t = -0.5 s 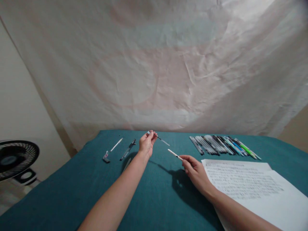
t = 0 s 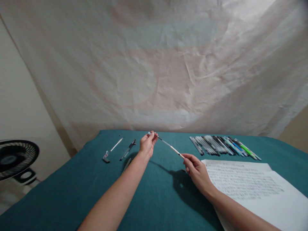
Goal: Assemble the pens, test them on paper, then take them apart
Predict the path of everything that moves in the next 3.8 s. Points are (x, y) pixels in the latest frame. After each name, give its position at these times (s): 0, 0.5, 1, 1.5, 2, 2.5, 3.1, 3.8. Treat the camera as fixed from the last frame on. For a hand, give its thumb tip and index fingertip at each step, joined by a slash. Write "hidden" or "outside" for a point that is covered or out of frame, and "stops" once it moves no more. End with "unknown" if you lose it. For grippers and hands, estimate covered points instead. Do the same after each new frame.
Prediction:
white and light blue pen: (181, 156) (182, 156) (181, 157) (186, 152) (189, 152) (185, 153) (184, 155) (183, 155)
small whitish pen cap: (149, 133) (149, 133) (163, 137) (177, 151) (171, 145) (165, 139) (165, 139) hidden
left hand: (154, 133)/(153, 132) (154, 133)/(153, 132) (168, 139)/(168, 137) (181, 154)/(181, 154) (186, 171)/(186, 169) (170, 142)/(169, 142) (169, 143)/(170, 141) (171, 145)/(170, 143)
right hand: (186, 159)/(182, 156) (186, 160)/(182, 156) (183, 161)/(180, 157) (188, 158)/(185, 155) (191, 156)/(188, 154) (188, 157)/(184, 155) stops

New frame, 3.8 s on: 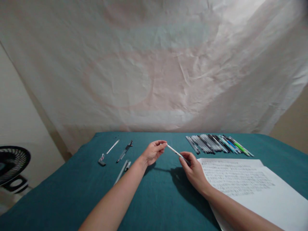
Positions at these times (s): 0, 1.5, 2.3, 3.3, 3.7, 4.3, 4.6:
white and light blue pen: (179, 155) (178, 154) (177, 154) (178, 153) (224, 139) (290, 188) (290, 189)
small whitish pen cap: hidden hidden (155, 147) (171, 157) (178, 162) hidden hidden
left hand: (166, 145)/(166, 144) (166, 146)/(167, 145) (164, 145)/(165, 143) (166, 144)/(167, 144) (190, 163)/(193, 163) (202, 185)/(213, 188) (199, 184)/(212, 187)
right hand: (182, 159)/(180, 156) (182, 159)/(180, 160) (181, 160)/(181, 158) (181, 161)/(180, 155) (213, 140)/(208, 140) (266, 183)/(263, 183) (268, 185)/(271, 191)

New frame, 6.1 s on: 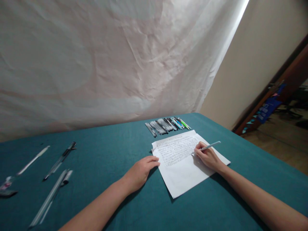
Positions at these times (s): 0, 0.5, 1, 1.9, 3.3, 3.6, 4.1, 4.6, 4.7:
white and light blue pen: (206, 148) (206, 148) (206, 147) (204, 146) (144, 163) (145, 166) (143, 151) (142, 129) (142, 129)
small whitish pen cap: hidden hidden hidden (135, 157) (129, 157) (131, 156) (129, 142) (139, 125) (139, 126)
left hand: (153, 168)/(162, 165) (153, 168)/(162, 165) (153, 168)/(162, 165) (143, 152)/(144, 148) (130, 148)/(137, 147) (130, 148)/(139, 150) (123, 146)/(131, 146) stops
right hand: (196, 150)/(198, 153) (196, 150)/(198, 153) (197, 150)/(199, 153) (191, 147)/(193, 149) (140, 166)/(137, 164) (140, 167)/(137, 167) (140, 153)/(136, 152) (139, 139)/(141, 132) (139, 139)/(141, 133)

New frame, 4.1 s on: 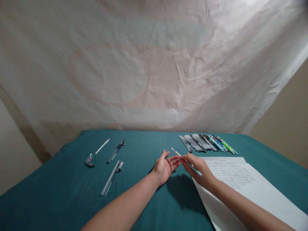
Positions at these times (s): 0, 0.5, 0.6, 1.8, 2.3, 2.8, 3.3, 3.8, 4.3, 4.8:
white and light blue pen: (187, 162) (180, 139) (180, 139) (184, 144) stops
small whitish pen cap: (173, 150) (178, 135) (177, 135) hidden hidden hidden hidden hidden hidden hidden
clear pen barrel: (110, 178) (110, 178) (110, 178) (110, 178) (118, 166) (145, 162) (168, 157) (163, 158) (160, 153) (153, 153)
thin ink refill: (109, 187) (109, 187) (109, 187) (109, 187) (109, 187) (109, 187) (109, 187) (109, 187) (163, 174) (164, 175)
clear pen cap: (121, 165) (121, 165) (121, 165) (121, 165) (122, 167) (134, 165) (149, 163) (168, 160) stops
left hand: (165, 151)/(170, 153) (166, 152)/(172, 154) (166, 151)/(172, 154) (155, 174)/(158, 169) (119, 177)/(127, 168) (146, 175)/(154, 169) (171, 169)/(177, 164) (165, 160)/(169, 153) (162, 155)/(161, 151) (153, 149)/(153, 148)
right hand: (183, 163)/(179, 161) (176, 148)/(178, 142) (176, 149)/(178, 143) (181, 180)/(177, 181) (183, 180)/(179, 182) (183, 179)/(180, 181) (183, 178)/(180, 180) (181, 177)/(178, 179) (165, 172)/(164, 172) (167, 173)/(164, 173)

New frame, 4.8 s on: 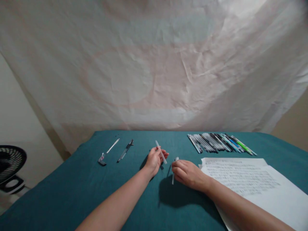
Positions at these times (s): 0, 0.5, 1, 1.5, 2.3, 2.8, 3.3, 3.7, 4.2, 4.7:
clear pen barrel: (161, 152) (158, 147) (160, 149) (168, 152) (165, 150) (167, 152) stops
thin ink refill: (173, 175) (178, 158) (181, 159) (175, 154) hidden hidden hidden hidden hidden hidden
black pen end plug: (176, 165) (176, 165) (176, 165) (176, 165) (177, 163) (179, 155) stops
left hand: (161, 148)/(161, 148) (156, 146)/(157, 145) (158, 147)/(161, 148) (165, 150)/(169, 152) (163, 150)/(165, 150) (165, 150)/(167, 150) (165, 150)/(167, 151) stops
right hand: (175, 173)/(173, 173) (183, 166)/(177, 161) (183, 164)/(177, 159) (181, 161)/(177, 154) (178, 166)/(176, 165) (182, 158)/(179, 156) stops

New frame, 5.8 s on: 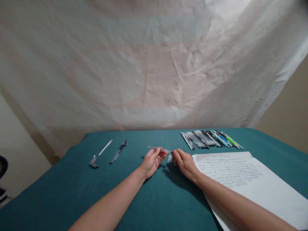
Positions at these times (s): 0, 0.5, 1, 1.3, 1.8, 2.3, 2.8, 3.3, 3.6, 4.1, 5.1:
clear pen barrel: (160, 150) (160, 149) (161, 149) (160, 149) (159, 149) (160, 149) (160, 149) (173, 163) (183, 149) (254, 156) (278, 177)
black pen end plug: (172, 152) (173, 153) (173, 153) (172, 151) (171, 151) (172, 152) (172, 153) (182, 178) (187, 160) (277, 154) (306, 176)
left hand: (160, 149)/(162, 149) (161, 150)/(162, 149) (161, 150)/(162, 150) (159, 149)/(161, 149) (159, 149)/(161, 149) (160, 149)/(161, 149) (160, 149)/(162, 150) (174, 159)/(175, 165) (178, 161)/(182, 168) (204, 195)/(209, 181) (208, 203)/(213, 188)
right hand: (175, 153)/(174, 158) (175, 153)/(175, 161) (175, 153)/(175, 161) (174, 154)/(173, 155) (174, 154)/(173, 155) (174, 155)/(173, 156) (174, 155)/(174, 160) (174, 159)/(166, 153) (182, 144)/(178, 140) (238, 155)/(237, 159) (258, 177)/(262, 183)

